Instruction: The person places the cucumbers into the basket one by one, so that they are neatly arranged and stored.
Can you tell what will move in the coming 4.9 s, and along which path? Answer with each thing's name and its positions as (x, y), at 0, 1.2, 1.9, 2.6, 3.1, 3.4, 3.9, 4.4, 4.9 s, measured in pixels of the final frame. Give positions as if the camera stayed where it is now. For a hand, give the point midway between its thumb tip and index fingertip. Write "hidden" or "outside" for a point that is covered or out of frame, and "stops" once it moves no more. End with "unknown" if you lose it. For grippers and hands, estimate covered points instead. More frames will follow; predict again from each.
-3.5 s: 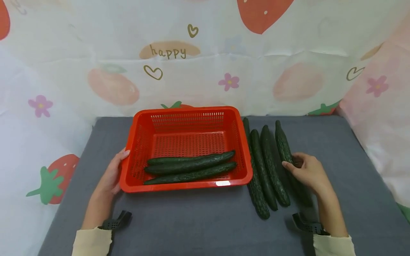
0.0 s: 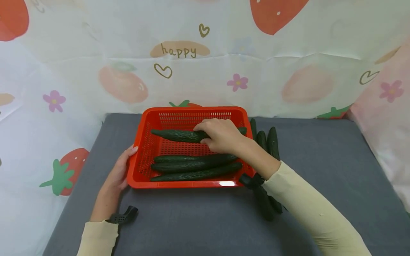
dark green cucumber: (197, 137) (196, 146) stops
dark green cucumber: (274, 148) (274, 148) (274, 148) (274, 148) (274, 148) (274, 148) (280, 168) stops
right hand: (196, 136) (221, 137) (252, 144) (265, 147) (267, 151) (269, 153) (269, 159) stops

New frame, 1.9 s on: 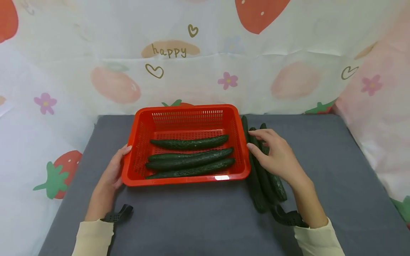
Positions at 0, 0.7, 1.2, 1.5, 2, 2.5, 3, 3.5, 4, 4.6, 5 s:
dark green cucumber: (271, 173) (271, 173) (271, 173) (271, 173) (268, 160) (269, 161) (269, 162) (270, 161) (269, 149) (257, 136) (252, 130)
right hand: (243, 139) (255, 142) (258, 146) (260, 148) (260, 154) (262, 156) (262, 156) (262, 155) (263, 146) (252, 137) (248, 130)

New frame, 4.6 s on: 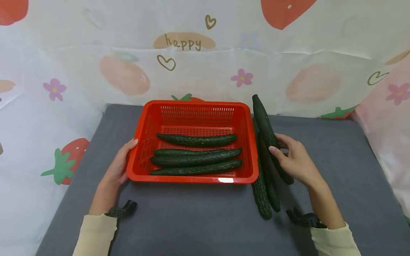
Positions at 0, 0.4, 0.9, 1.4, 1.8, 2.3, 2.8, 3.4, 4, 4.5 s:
dark green cucumber: (270, 140) (265, 134) (243, 125) (217, 126) (204, 127) (199, 146) stops
right hand: (263, 139) (259, 132) (239, 128) (217, 128) (209, 129) (204, 124) (217, 126) (234, 126) (250, 131) (258, 140)

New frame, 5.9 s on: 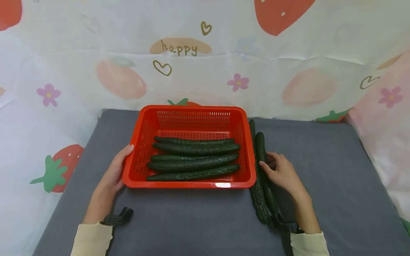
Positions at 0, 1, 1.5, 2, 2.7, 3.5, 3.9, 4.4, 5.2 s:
dark green cucumber: (264, 175) (266, 175) (268, 176) (268, 176) (272, 177) (272, 163) (268, 149) (255, 132) (218, 122)
right hand: (257, 156) (259, 159) (261, 160) (259, 158) (259, 158) (260, 149) (256, 138) (242, 127) (208, 121)

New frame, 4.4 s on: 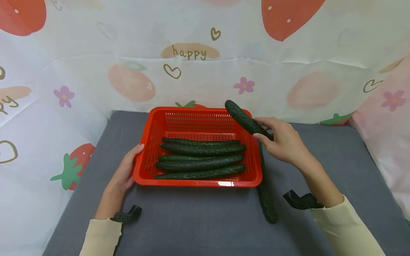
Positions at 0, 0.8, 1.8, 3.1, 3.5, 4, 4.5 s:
dark green cucumber: (261, 133) (225, 122) (206, 122) (203, 136) stops
right hand: (248, 128) (215, 122) (195, 122) (211, 126) (215, 128) (223, 132) (233, 133)

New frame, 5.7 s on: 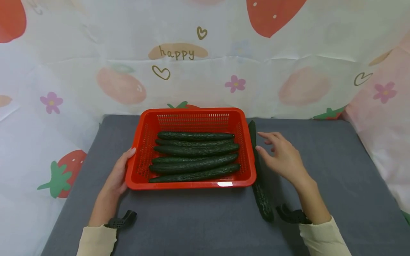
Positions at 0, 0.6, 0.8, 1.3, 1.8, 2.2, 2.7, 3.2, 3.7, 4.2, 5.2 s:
dark green cucumber: (258, 174) (258, 174) (258, 174) (257, 172) (259, 172) (261, 173) (261, 171) (261, 170) (263, 168) (266, 171) (260, 145)
right hand: (252, 141) (250, 150) (249, 152) (246, 154) (251, 155) (254, 155) (257, 154) (257, 163) (258, 155) (260, 156) (259, 137)

